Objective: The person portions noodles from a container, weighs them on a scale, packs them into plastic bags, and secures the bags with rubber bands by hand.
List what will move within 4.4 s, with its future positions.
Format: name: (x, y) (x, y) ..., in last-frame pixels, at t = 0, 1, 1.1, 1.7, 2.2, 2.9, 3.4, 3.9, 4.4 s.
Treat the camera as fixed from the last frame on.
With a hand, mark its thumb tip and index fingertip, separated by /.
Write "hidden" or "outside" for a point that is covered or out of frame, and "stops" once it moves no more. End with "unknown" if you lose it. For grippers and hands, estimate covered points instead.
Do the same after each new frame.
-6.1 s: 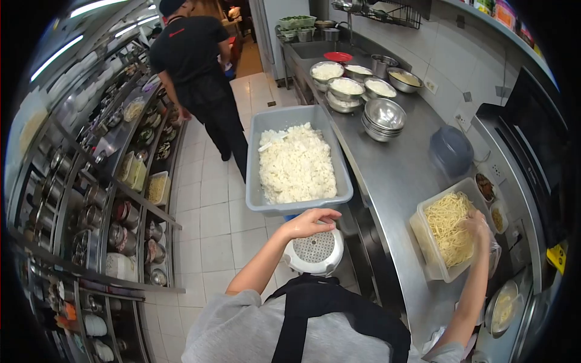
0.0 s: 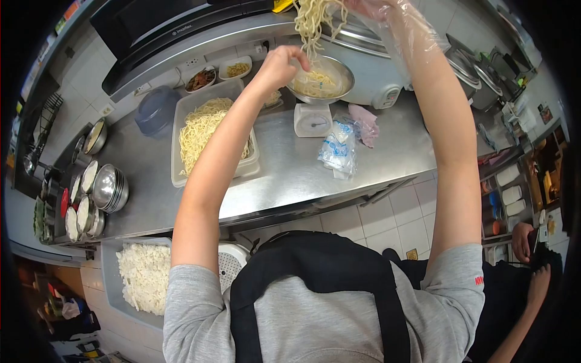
plastic bag filled with noodles: hidden (326, 81) (327, 81) (328, 79) (325, 80) (322, 76) (324, 70) (297, 94) (293, 165)

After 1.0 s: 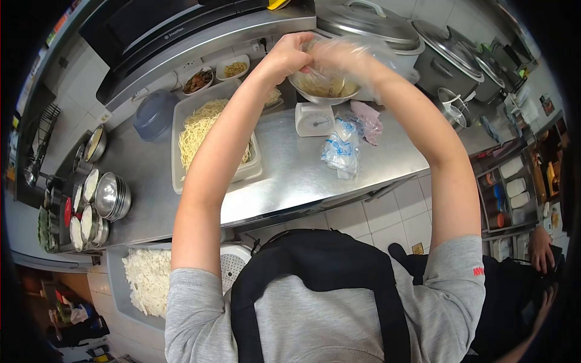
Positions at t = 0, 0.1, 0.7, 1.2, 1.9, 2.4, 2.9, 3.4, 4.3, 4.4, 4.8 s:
plastic bag filled with noodles: (327, 80) (328, 80) (329, 80) (326, 80) (323, 76) (325, 69) (297, 98) (296, 170) (301, 175) (302, 169) (305, 174)
left hand: (308, 61)/(316, 39) (311, 63)/(315, 41) (314, 74)/(322, 61) (303, 72)/(315, 66) (310, 66)/(321, 49) (321, 46)/(326, 31) (283, 68)/(298, 47) (275, 162)/(289, 133) (269, 153)/(294, 139) (269, 151)/(294, 140) (279, 174)/(273, 141)
right hand: (315, 60)/(311, 58) (321, 67)/(313, 62) (342, 57)/(341, 49) (335, 58)/(331, 37) (338, 40)/(328, 32) (357, 86)/(361, 82) (361, 96)/(355, 97) (310, 180)/(300, 170) (325, 154)/(328, 150) (327, 152)/(332, 148) (335, 155)/(338, 149)

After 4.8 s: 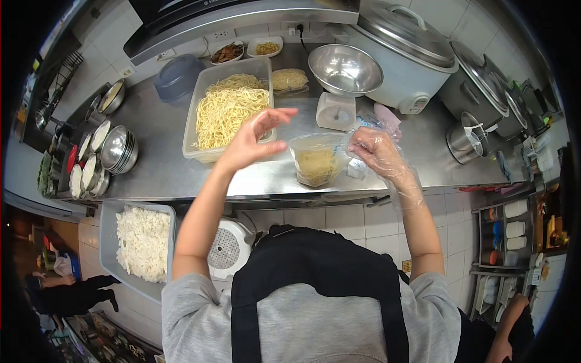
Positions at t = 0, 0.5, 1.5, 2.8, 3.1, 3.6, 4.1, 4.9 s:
plastic bag filled with noodles: (318, 162) (316, 163) (306, 168) (279, 183) (282, 169) (293, 166) (301, 163) (300, 170)
left hand: (292, 155)/(294, 122) (323, 179)/(309, 142) (311, 150)/(306, 157) (266, 162)/(268, 164) (265, 159)/(272, 162) (302, 170)/(290, 151) (300, 163)/(294, 157) (292, 163)/(291, 161)
right hand: (352, 149)/(355, 145) (332, 181)/(328, 145) (314, 135)/(315, 135) (289, 181)/(276, 162) (285, 149)/(288, 149) (298, 154)/(302, 153) (302, 139)/(303, 140) (305, 164)/(304, 158)

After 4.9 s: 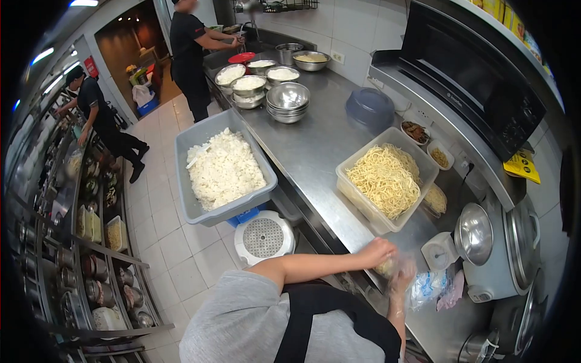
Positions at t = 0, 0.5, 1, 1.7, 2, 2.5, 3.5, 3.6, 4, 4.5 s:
plastic bag filled with noodles: (389, 265) (404, 253) (387, 256) (389, 260) (456, 251) (479, 232) (471, 243) (472, 242) (472, 242) (476, 233)
left hand: (391, 257)/(392, 255) (407, 241)/(402, 243) (388, 257)/(383, 261) (392, 255)/(389, 259) (442, 238)/(449, 223) (393, 225)/(399, 219) (390, 237)/(397, 234) (389, 240)/(396, 236) (390, 249)/(395, 244) (377, 257)/(384, 250)
right hand: (395, 265)/(398, 261) (415, 252)/(415, 247) (393, 267)/(394, 263) (412, 256)/(406, 258) (491, 235)/(489, 233) (513, 222)/(506, 221) (502, 226)/(497, 225) (503, 226)/(497, 226) (507, 269)/(512, 252) (492, 225)/(485, 225)

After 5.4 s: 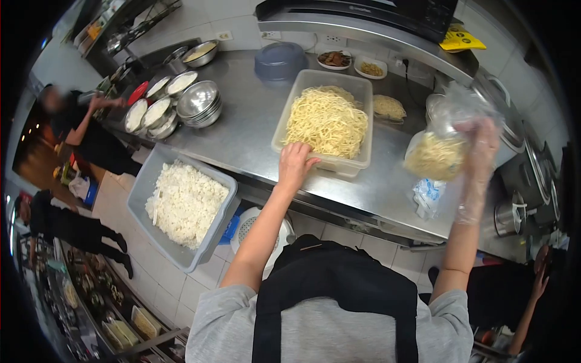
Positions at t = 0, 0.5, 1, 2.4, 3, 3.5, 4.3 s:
clear plastic tub of noodles: (325, 122) (300, 106) (300, 106) (300, 106) (300, 106) (302, 107) (307, 109)
plastic bag filled with noodles: (438, 150) (367, 171) (365, 195) (388, 120) (384, 109) stops
left hand: (319, 160)/(310, 150) (345, 180)/(340, 149) (355, 204)/(359, 199) (373, 136)/(356, 117) (278, 148)/(275, 135) (300, 143)/(295, 133) (443, 228)/(447, 198)
right hand: (479, 119)/(467, 119) (385, 159)/(380, 167) (375, 205)/(375, 204) (393, 129)/(390, 124) (387, 118)/(400, 111) (379, 164)/(380, 146) (456, 200)/(452, 202)

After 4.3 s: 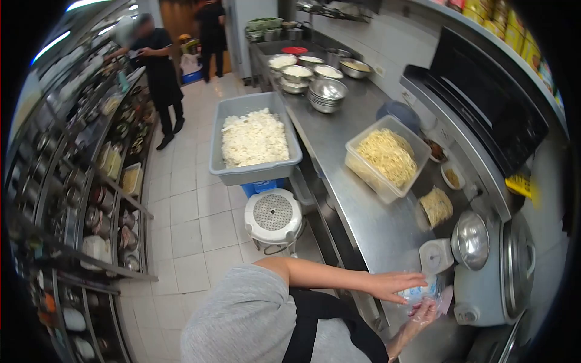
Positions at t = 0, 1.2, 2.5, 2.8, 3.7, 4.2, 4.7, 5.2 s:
empty clear plastic bag with blue print: hidden hidden hidden hidden hidden hidden (418, 284) (366, 191)
left hand: (403, 303)/(424, 283) (177, 287)/(177, 275) (156, 340)/(147, 333) (144, 332)/(134, 322) (363, 271)/(376, 261) (401, 288)/(411, 289) (408, 288)/(412, 288) (374, 170)/(375, 176)
right hand: (429, 301)/(425, 301) (254, 262)/(252, 260) (166, 264)/(171, 266) (214, 263)/(212, 258) (388, 327)/(396, 319) (387, 351)/(395, 347) (390, 290)/(394, 286) (398, 255)/(405, 250)

